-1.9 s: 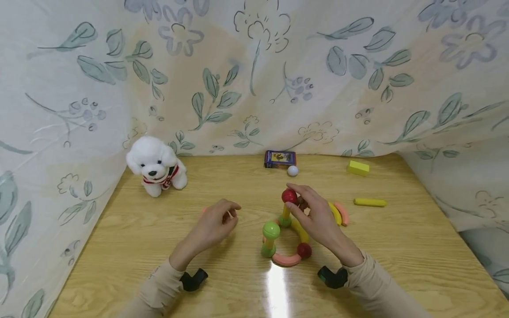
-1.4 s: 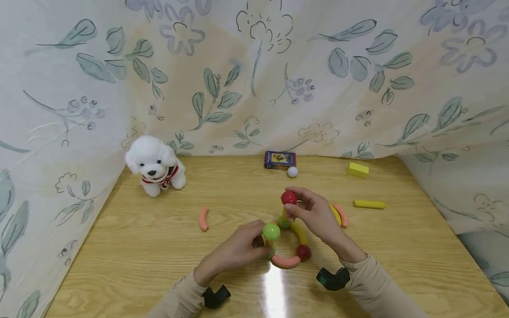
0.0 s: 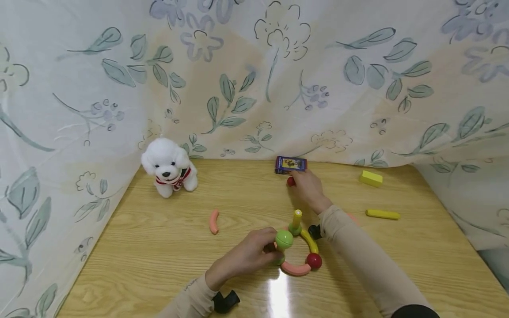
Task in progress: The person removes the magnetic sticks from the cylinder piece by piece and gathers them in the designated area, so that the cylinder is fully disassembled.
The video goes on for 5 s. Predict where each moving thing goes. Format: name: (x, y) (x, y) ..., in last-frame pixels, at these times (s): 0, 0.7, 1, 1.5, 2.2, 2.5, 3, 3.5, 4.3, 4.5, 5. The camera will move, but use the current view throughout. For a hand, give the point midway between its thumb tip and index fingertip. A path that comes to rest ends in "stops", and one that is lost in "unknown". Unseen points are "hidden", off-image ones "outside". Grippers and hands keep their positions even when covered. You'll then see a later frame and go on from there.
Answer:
green magnetic ball: (284, 238) (282, 236) (278, 233) (273, 207) (275, 209) (275, 209) (276, 208) (276, 210) (278, 209) (279, 209) (246, 185)
yellow straight magnetic stick: (297, 220) (296, 218) (298, 218) (304, 241) (302, 247) stops
yellow straight magnetic stick: (281, 250) (280, 248) (277, 246) (272, 222) stops
green magnetic ball: (295, 230) (294, 228) (297, 229) (301, 255) (299, 260) stops
green magnetic ball: (279, 259) (279, 257) (277, 254) (271, 236) stops
red magnetic ball: (313, 261) (313, 259) (311, 262) (270, 271) (264, 270) stops
yellow curved magnetic stick: (310, 241) (310, 242) (310, 241) (284, 275) stops
pink curved magnetic stick: (295, 269) (294, 268) (292, 267) (262, 253) stops
pink curved magnetic stick: hidden hidden (288, 228) (288, 236) stops
left hand: (285, 255) (283, 254) (281, 250) (275, 228) (275, 230) (275, 229) (276, 213) (282, 213) (283, 210) (281, 208) (249, 184)
right hand: (293, 181) (310, 226) (311, 237) (295, 273) (302, 208) (302, 213) (308, 223) (310, 226) stops

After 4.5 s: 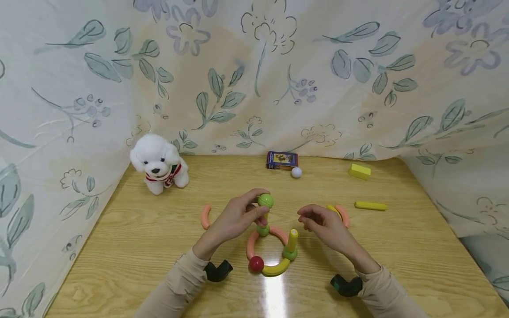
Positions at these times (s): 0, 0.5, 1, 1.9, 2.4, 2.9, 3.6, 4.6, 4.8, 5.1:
green magnetic ball: (266, 201) (235, 180) (240, 184) (222, 190) stops
yellow straight magnetic stick: (293, 240) (293, 240) (293, 240) (291, 239) (289, 220) (287, 221) (303, 214) (349, 213) (361, 213) (361, 213)
yellow straight magnetic stick: (265, 217) (265, 217) (265, 217) (264, 216) (256, 226) (256, 225) (255, 223) (255, 223) (255, 225) (260, 220)
green magnetic ball: (290, 254) (290, 254) (290, 254) (288, 252) (288, 232) (287, 230) (287, 230) (287, 230) (287, 230) (286, 244)
green magnetic ball: (263, 231) (263, 231) (263, 231) (262, 229) (256, 238) (256, 237) (256, 237) (256, 237) (255, 236) (258, 232)
red magnetic ball: (255, 264) (255, 264) (255, 264) (257, 264) (280, 265) (279, 264) stops
yellow curved magnetic stick: (276, 269) (276, 269) (276, 269) (275, 269) (294, 251) (292, 249) (292, 249) (292, 249) (292, 249) (292, 254)
pink curved magnetic stick: (251, 245) (251, 245) (251, 245) (250, 249) (263, 259) (259, 256) stops
pink curved magnetic stick: (280, 233) (280, 233) (280, 233) (279, 233) (272, 227) stops
left hand: (271, 202) (239, 180) (241, 184) (254, 239) (255, 249) (262, 237) (260, 235) (257, 236) (253, 249) (254, 249)
right hand: (302, 218) (303, 221) (302, 224) (291, 271) (300, 241) (286, 229) (305, 220) (353, 212) (309, 225) (290, 239)

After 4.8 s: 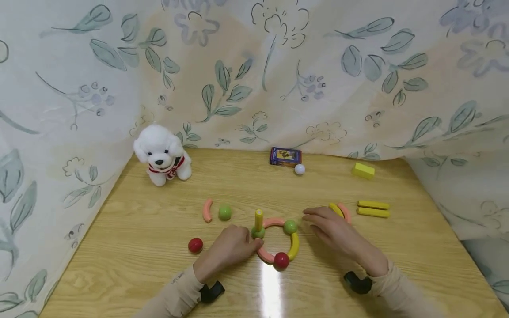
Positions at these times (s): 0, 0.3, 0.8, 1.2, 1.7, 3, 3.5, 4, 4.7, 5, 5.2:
red magnetic ball: (196, 246) (196, 246) (196, 246) (196, 246) (196, 246) (196, 246) (146, 278) (122, 294) hidden hidden hidden
green magnetic ball: (225, 213) (225, 213) (225, 213) (225, 213) (225, 213) (225, 213) (225, 213) (225, 213) (247, 246) (263, 206) (265, 190)
yellow straight magnetic stick: (258, 221) (263, 216) (287, 216) (288, 216) (292, 216) (362, 218) hidden hidden hidden hidden (374, 219)
green magnetic ball: (290, 227) (289, 241) (288, 263) stops
green magnetic ball: (258, 232) (261, 229) (283, 228) stops
red magnetic ball: (281, 261) (277, 261) (255, 246) (257, 246) stops
yellow curved magnetic stick: (295, 246) (295, 252) (267, 265) stops
pink curved magnetic stick: (264, 254) (263, 252) (268, 228) stops
pink curved magnetic stick: (274, 222) (277, 222) (292, 239) (296, 246) stops
left hand: (256, 245) (256, 245) (266, 229) (262, 239) (266, 237) (258, 229) unknown
right hand: (312, 223) (293, 237) (290, 259) (289, 224) (286, 224) (370, 215) (363, 211) (362, 207) (367, 213) (358, 214) (350, 215)

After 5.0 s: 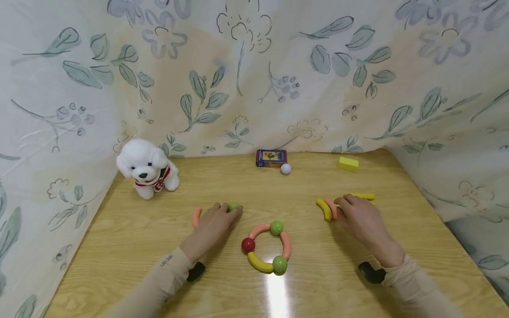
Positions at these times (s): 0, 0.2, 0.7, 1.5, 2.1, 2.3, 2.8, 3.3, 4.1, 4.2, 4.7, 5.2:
red magnetic ball: hidden hidden hidden (208, 211) (208, 211) (198, 214) (190, 225) stops
green magnetic ball: (233, 207) (238, 191) (223, 197) stops
green magnetic ball: (279, 265) (279, 265) (279, 265) (266, 264) (261, 264) (261, 264) (261, 264) (253, 260) (247, 257) (247, 257) (247, 246) (251, 243)
green magnetic ball: (276, 228) (276, 228) (276, 228) (281, 232) (285, 236) (288, 237) (288, 237) (287, 243) (285, 252) (285, 252) (284, 261) (280, 268)
red magnetic ball: (248, 245) (248, 245) (248, 245) (249, 235) (250, 227) (248, 228) (249, 228) (251, 224) (254, 222) (254, 222) (267, 222) (276, 225)
yellow curved magnetic stick: (258, 264) (258, 264) (258, 264) (251, 255) (247, 251) (247, 250) (247, 250) (244, 246) (242, 240) (242, 240) (253, 226) (260, 226)
pink curved magnetic stick: (258, 229) (258, 229) (258, 229) (263, 225) (265, 223) (265, 223) (265, 223) (268, 224) (269, 225) (269, 226) (280, 233) (287, 247)
pink curved magnetic stick: (286, 245) (286, 245) (286, 245) (281, 255) (278, 261) (279, 261) (279, 261) (272, 263) (266, 265) (266, 265) (260, 264) (256, 263)
left hand: (236, 216) (239, 202) (243, 212) (256, 232) (252, 224) (239, 216) (247, 229) (250, 230) (248, 228) (246, 231) (251, 234) (256, 230)
right hand: (340, 207) (333, 209) (295, 228) (275, 233) (278, 235) (280, 231) (280, 231) (280, 234) (279, 237) (279, 236) (278, 232) (281, 225)

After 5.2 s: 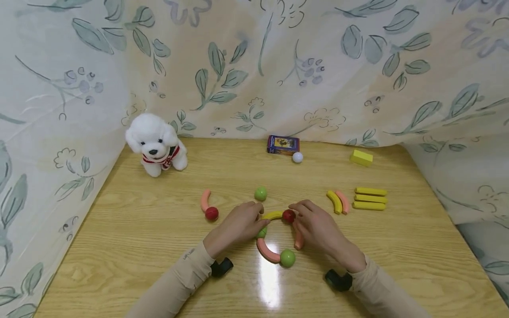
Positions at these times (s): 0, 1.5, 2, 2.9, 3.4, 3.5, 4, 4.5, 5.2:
green magnetic ball: (261, 194) (264, 203) (251, 165) stops
green magnetic ball: (262, 231) (269, 215) (270, 212) (272, 209) (270, 208) (270, 208) (269, 207) (283, 198) (291, 203)
green magnetic ball: (287, 258) (276, 251) (274, 248) (267, 246) (271, 243) (270, 242) (271, 240) (263, 220) (261, 209)
red magnetic ball: (289, 216) hidden hidden hidden hidden hidden hidden hidden (285, 235)
yellow curved magnetic stick: (272, 216) (285, 211) (287, 210) (284, 208) (283, 206) (284, 206) (284, 204) (294, 206) (297, 212)
pink curved magnetic stick: (299, 238) (284, 229) (282, 226) (280, 224) (282, 231) (282, 231) (284, 233) (277, 233) (274, 234)
pink curved magnetic stick: (266, 252) (263, 235) (264, 230) (260, 232) (262, 230) (261, 230) (263, 215) (268, 201) (274, 200)
left hand: (267, 219) (264, 217) (267, 234) (275, 211) (272, 211) (273, 210) (276, 240) (265, 220) (269, 232)
right hand: (294, 216) (300, 221) (294, 226) (289, 227) (291, 229) (293, 230) (294, 230) (293, 232) (285, 238)

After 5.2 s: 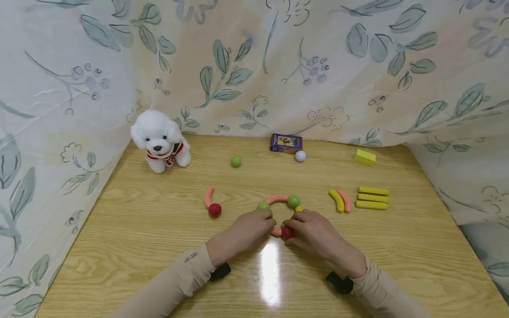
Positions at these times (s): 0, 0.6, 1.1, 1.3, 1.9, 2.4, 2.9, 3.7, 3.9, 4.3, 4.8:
green magnetic ball: (293, 201) hidden hidden hidden (307, 207) (307, 207) (307, 207) (307, 207) (306, 209) (305, 214) (307, 214)
green magnetic ball: (263, 207) (269, 207) (270, 206) (273, 204) (275, 200) (275, 200) (275, 200) (275, 200) (275, 198) (278, 198) (280, 198)
red magnetic ball: (287, 232) (285, 237) (284, 235) (284, 235) (285, 235) (288, 231) (288, 230) (290, 231) (282, 231) (276, 231) (267, 215)
yellow curved magnetic stick: (299, 210) (296, 236) (299, 235) (299, 235) hidden hidden hidden (303, 227) (294, 232) (287, 235) (288, 235)
pink curved magnetic stick: (276, 231) (277, 233) (277, 234) (275, 233) hidden hidden hidden (203, 201) stops
pink curved magnetic stick: (277, 198) (282, 202) (286, 201) (288, 200) (292, 198) (292, 198) (292, 198) (292, 198) (293, 198) (295, 202) (297, 202)
left hand: (271, 230) (276, 235) (277, 235) (276, 234) (272, 231) (235, 199) (221, 203) (273, 228) (281, 234) (280, 238) (271, 218)
right hand: (287, 235) (283, 214) (274, 208) (278, 203) (285, 236) (288, 233) (288, 232) (307, 225) (300, 232) (291, 239) (293, 239)

